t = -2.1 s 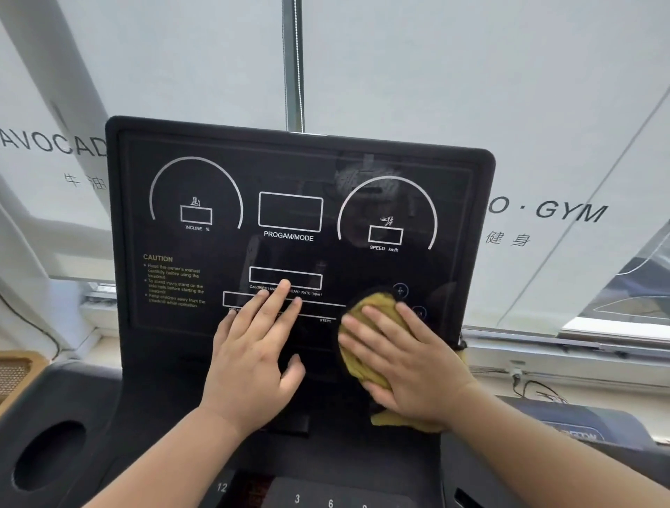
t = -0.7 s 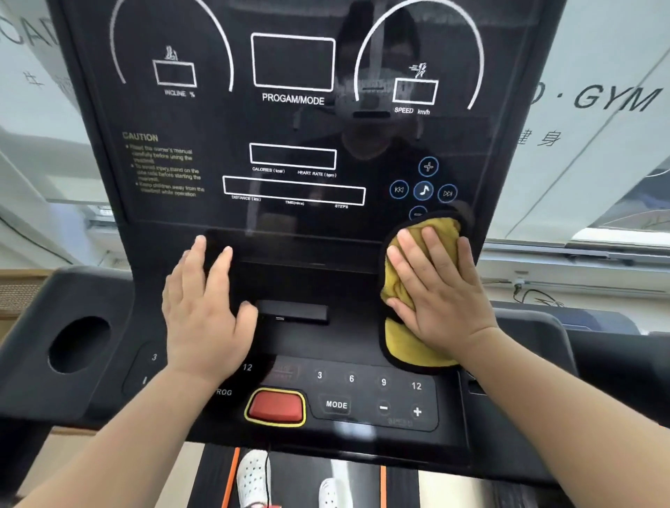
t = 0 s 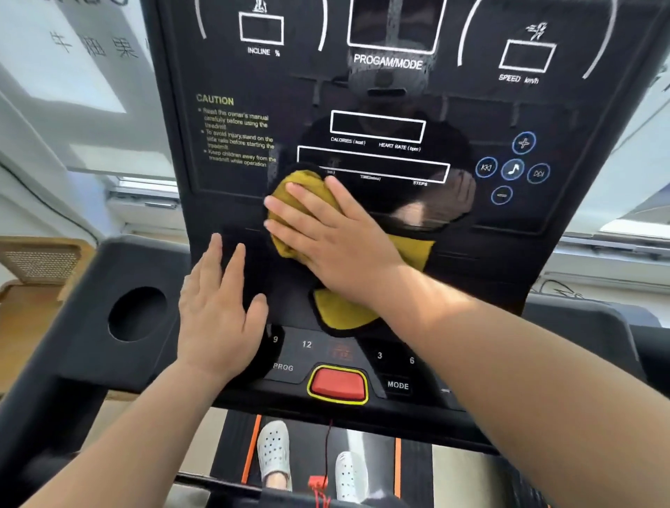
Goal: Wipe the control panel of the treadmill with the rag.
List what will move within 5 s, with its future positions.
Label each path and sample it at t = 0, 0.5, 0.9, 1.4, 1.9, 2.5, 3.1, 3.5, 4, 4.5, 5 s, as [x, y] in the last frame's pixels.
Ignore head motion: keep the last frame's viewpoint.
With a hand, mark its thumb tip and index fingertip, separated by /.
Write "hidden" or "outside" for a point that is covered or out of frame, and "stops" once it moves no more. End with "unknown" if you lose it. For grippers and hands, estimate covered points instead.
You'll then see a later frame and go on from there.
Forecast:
yellow and dark gray rag: [337, 251] [473, 272] [344, 248] [318, 249] [483, 286] [566, 69] [581, 129] [486, 109] [498, 200] [486, 332] [496, 315]
left hand: [258, 295]/[237, 251] [266, 291]/[250, 246] [229, 285]/[207, 242] [251, 288]/[227, 240] [340, 301]/[324, 248] [365, 231]/[342, 163] [362, 239]/[342, 167] [379, 204]/[346, 148] [476, 200]/[471, 188] [512, 268]/[519, 280] [507, 226]/[513, 237]
right hand: [301, 247]/[272, 211] [448, 261]/[425, 229] [324, 243]/[289, 215] [296, 250]/[271, 207] [448, 278]/[454, 224] [489, 70]/outside [524, 122]/[608, 23] [421, 107]/[446, 5] [512, 178]/[517, 139] [495, 311]/[485, 256] [503, 296]/[514, 302]

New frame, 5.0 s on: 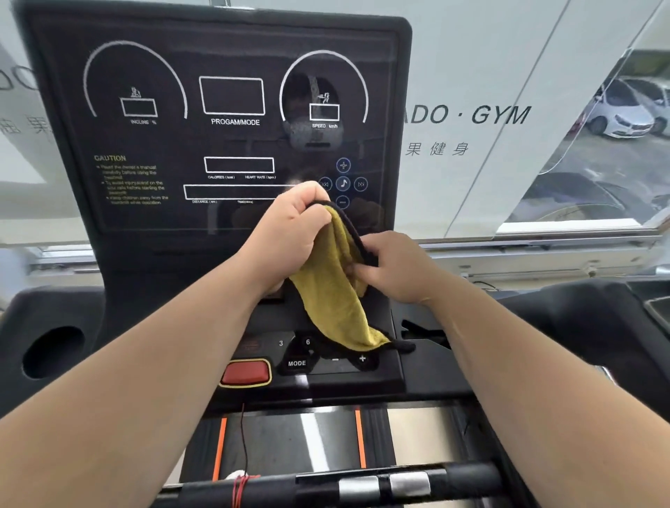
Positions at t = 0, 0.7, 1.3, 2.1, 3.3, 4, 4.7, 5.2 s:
yellow and dark gray rag: [335, 281] [353, 354] [371, 328] [341, 312] [310, 352] [262, 367] [242, 359] [178, 367]
left hand: [320, 217]/[325, 223] [295, 382]/[300, 381] [244, 335]/[239, 333] [193, 341]/[184, 328] [137, 353]/[138, 337] [103, 356]/[120, 338] [70, 370]/[96, 355] [45, 366]/[66, 348]
right hand: [345, 270]/[353, 272] [357, 397]/[372, 384] [341, 335]/[359, 290] [289, 333]/[321, 278] [263, 356]/[276, 325] [224, 394]/[234, 354] [191, 381]/[224, 334] [129, 430]/[133, 378]

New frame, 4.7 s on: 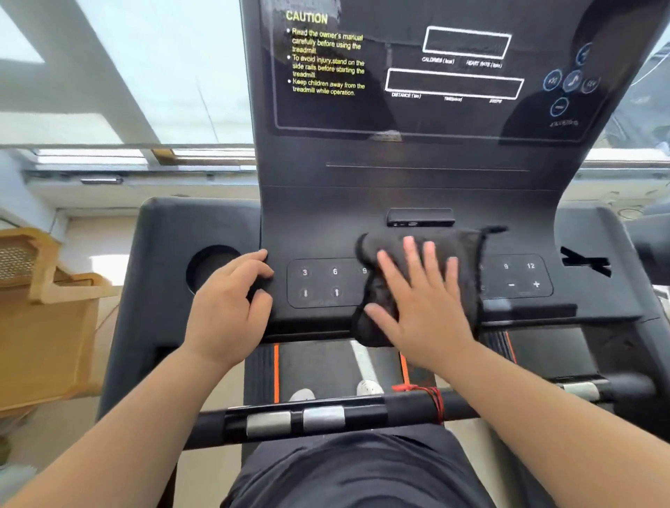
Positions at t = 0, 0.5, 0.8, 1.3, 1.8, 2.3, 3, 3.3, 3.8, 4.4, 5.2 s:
yellow and dark gray rag: [421, 285] [358, 292] [397, 277] [363, 280] [333, 274] [296, 170] outside [348, 90] outside outside outside
left hand: [257, 294]/[270, 278] [232, 289]/[247, 270] [236, 287]/[250, 271] [223, 284]/[235, 267] [203, 298]/[207, 279] [209, 252]/[202, 225] [246, 157]/[263, 99] [249, 152]/[263, 99] [244, 149]/[262, 97] [238, 137]/[263, 91] [236, 119]/[266, 84]
right hand: [369, 305]/[384, 259] [322, 351]/[308, 301] [333, 285]/[364, 239] [316, 306]/[311, 255] [307, 330]/[276, 291] [260, 194]/[236, 130] [275, 55]/outside [285, 146]/[280, 39] outside [327, 67]/outside outside

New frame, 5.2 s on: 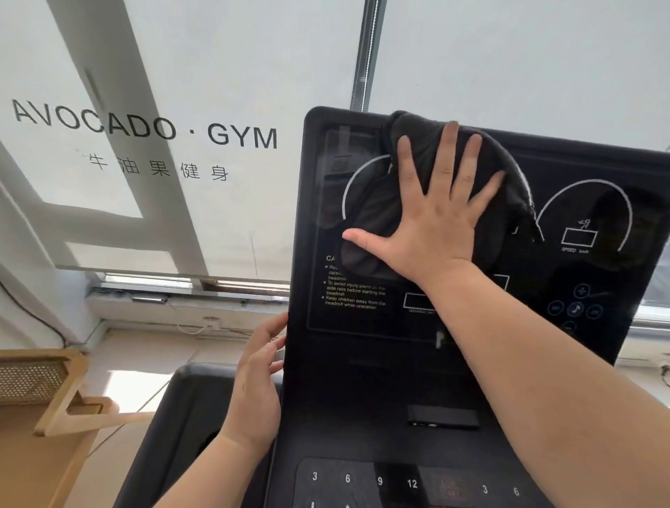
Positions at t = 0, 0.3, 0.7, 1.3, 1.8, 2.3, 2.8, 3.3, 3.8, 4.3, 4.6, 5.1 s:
yellow and dark gray rag: [434, 197] [371, 194] [386, 191] [445, 193] [374, 224] [352, 190] [480, 200] [373, 298] [409, 224] [514, 199] [487, 264] [567, 217]
left hand: [272, 341]/[302, 308] [278, 336]/[303, 308] [280, 337]/[304, 310] [281, 332]/[303, 305] [272, 333]/[301, 307] [271, 327]/[301, 306] [282, 327]/[291, 300] [297, 327]/[300, 297] [302, 333]/[301, 302] [395, 380]/[352, 326] [389, 389]/[348, 334] [414, 403]/[385, 359]
right hand: [345, 229]/[409, 138] [298, 224]/[345, 133] [337, 203]/[372, 126] [416, 176]/[427, 149] [330, 255]/[340, 177] [303, 209]/[310, 133] [444, 195]/[464, 136] [358, 316]/[333, 273] [364, 234]/[353, 179] [470, 208]/[456, 156] [440, 269]/[432, 217] [515, 227]/[506, 171]

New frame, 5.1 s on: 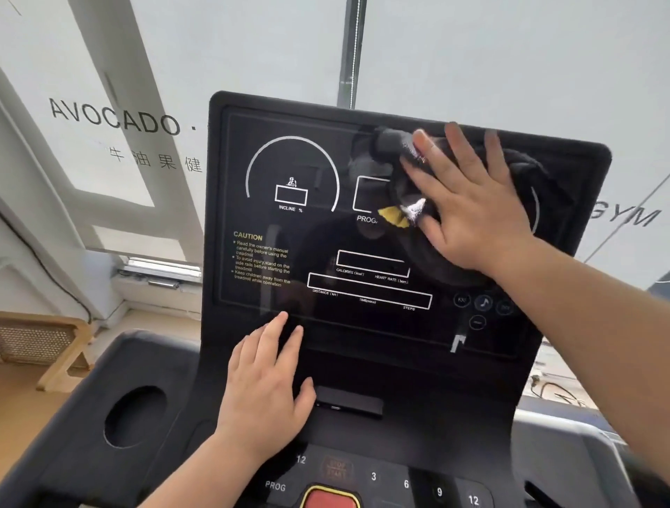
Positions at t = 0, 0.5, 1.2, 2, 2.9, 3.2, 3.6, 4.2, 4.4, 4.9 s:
yellow and dark gray rag: [466, 204] [389, 309] [443, 259] [476, 253] [480, 297] [504, 354] [542, 202] [490, 370] [463, 434] outside
left hand: [307, 381]/[294, 337] [316, 397]/[303, 352] [345, 402]/[333, 347] [363, 420]/[356, 361] [357, 433]/[348, 363] [359, 429]/[346, 360] [364, 425]/[347, 358] [352, 421]/[348, 362] [340, 431]/[334, 385] [279, 482]/[263, 441]
right hand: [416, 213]/[407, 156] [369, 322]/[344, 280] [395, 256]/[392, 204] [432, 250]/[442, 195] [451, 298]/[447, 248] [510, 357]/[495, 306] [501, 196]/[537, 132] [486, 387]/[484, 329] [455, 462]/[454, 400] outside/[412, 498]

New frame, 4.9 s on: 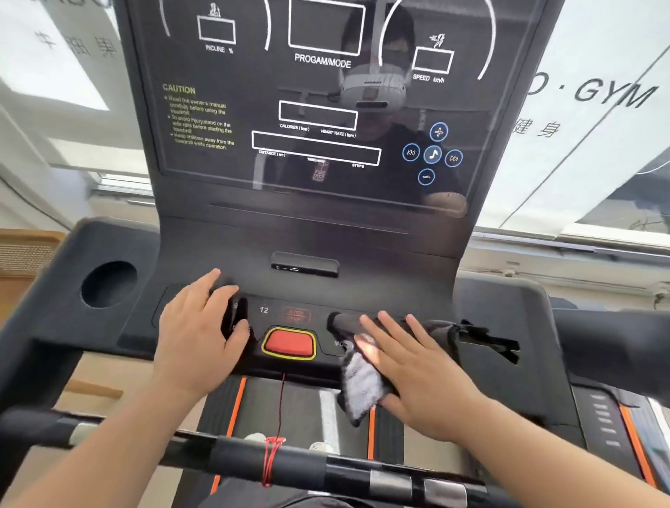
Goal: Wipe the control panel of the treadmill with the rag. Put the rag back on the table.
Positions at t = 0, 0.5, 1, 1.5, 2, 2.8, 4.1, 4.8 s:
yellow and dark gray rag: [382, 361] [317, 336] [170, 315] [75, 304] [37, 351] hidden hidden hidden
left hand: [242, 321]/[230, 297] [177, 330]/[174, 311] [99, 336]/[106, 312] [78, 335]/[74, 323] outside unknown
right hand: [381, 390]/[364, 336] [279, 357]/[302, 293] [122, 348]/[158, 270] [83, 294]/[61, 237] [80, 336]/[107, 296] outside unknown

